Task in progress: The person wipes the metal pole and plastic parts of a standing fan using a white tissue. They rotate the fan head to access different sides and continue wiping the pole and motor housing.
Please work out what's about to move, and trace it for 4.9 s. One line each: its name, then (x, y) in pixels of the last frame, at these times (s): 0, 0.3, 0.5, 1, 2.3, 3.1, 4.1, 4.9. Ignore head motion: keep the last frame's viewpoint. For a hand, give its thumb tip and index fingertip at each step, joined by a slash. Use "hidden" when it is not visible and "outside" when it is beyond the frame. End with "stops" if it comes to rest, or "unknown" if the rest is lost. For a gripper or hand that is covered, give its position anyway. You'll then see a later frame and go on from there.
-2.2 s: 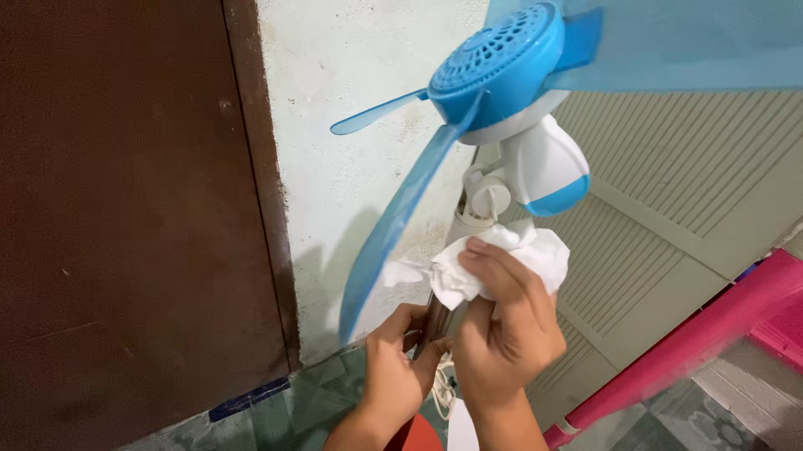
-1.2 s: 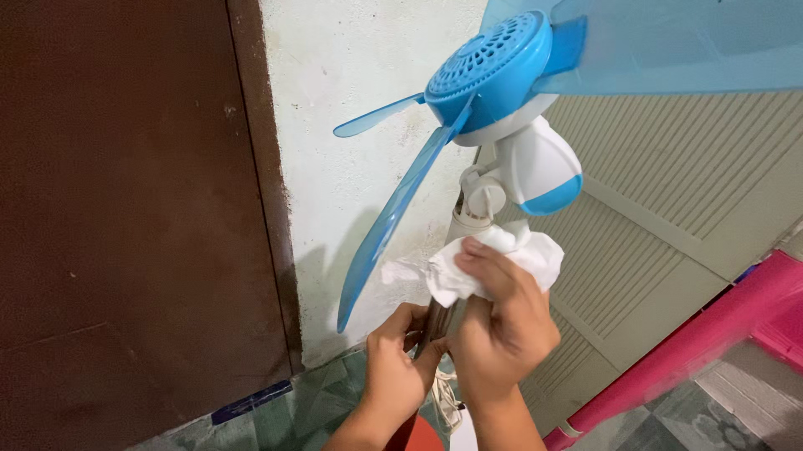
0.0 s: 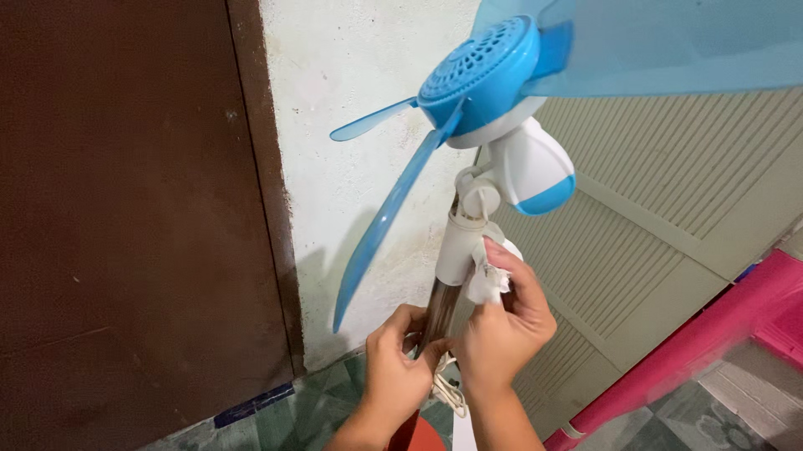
crumpled white tissue: (491, 271) (482, 274) (494, 280) (483, 283) (475, 290) (472, 293) (476, 287) (496, 274)
right hand: (483, 269)/(490, 251) (472, 280)/(481, 268) (491, 268)/(493, 258) (479, 276)/(483, 266) (472, 289)/(470, 279) (471, 305)/(465, 284) (477, 290)/(471, 276) (477, 270)/(488, 250)

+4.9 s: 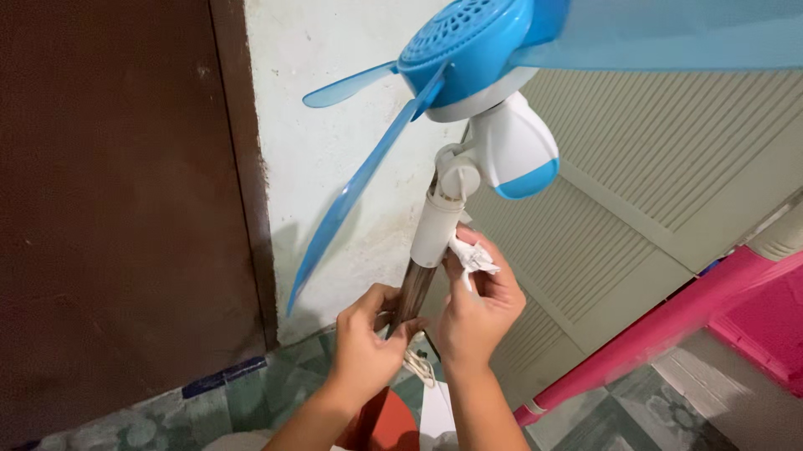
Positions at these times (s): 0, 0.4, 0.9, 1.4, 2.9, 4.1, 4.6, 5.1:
blue and white standing fan: (474, 56) (467, 50) (467, 54) (459, 57) (468, 62) (506, 54) (505, 65) (519, 71)
crumpled white tissue: (472, 256) (460, 260) (463, 259) (455, 265) (456, 267) (453, 249) (477, 237) (491, 231)
left hand: (417, 319)/(405, 302) (417, 317)/(404, 301) (420, 318)/(404, 303) (419, 319)/(401, 304) (408, 319)/(420, 302) (417, 305)/(400, 283) (422, 310)/(409, 291) (419, 317)/(410, 298)
right hand: (453, 251)/(464, 231) (457, 261)/(457, 233) (454, 260)/(458, 232) (457, 261)/(454, 235) (457, 265)/(463, 241) (454, 274)/(460, 241) (458, 269)/(462, 242) (461, 247)/(474, 225)

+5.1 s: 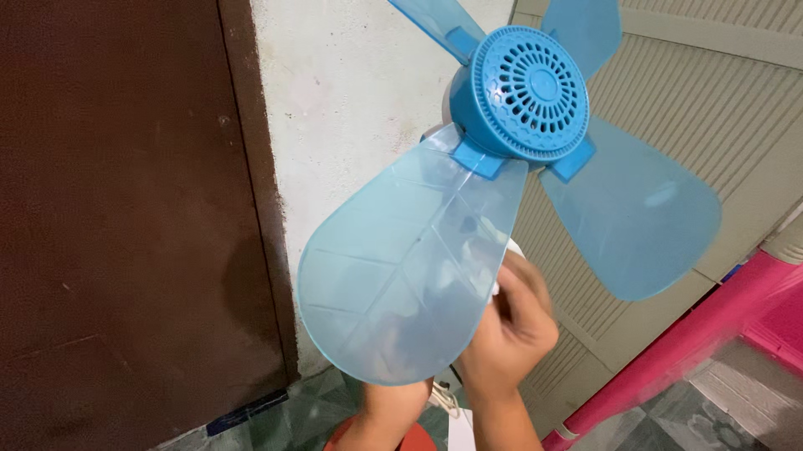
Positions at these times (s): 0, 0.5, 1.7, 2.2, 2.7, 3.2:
blue and white standing fan: (517, 106) (516, 107) (497, 105) (486, 98) (513, 107) (506, 106)
crumpled white tissue: (499, 258) (501, 260) (479, 269) (472, 269) (494, 273) (491, 263)
left hand: (435, 344)/(425, 326) (435, 341)/(425, 325) (432, 338)/(413, 315) (428, 335)/(419, 314) (437, 339)/(426, 319) (433, 337)/(423, 320)
right hand: (471, 275)/(482, 253) (476, 278)/(484, 254) (459, 298)/(459, 275) (462, 308)/(452, 280) (456, 300)/(466, 281) (452, 284)/(465, 265)

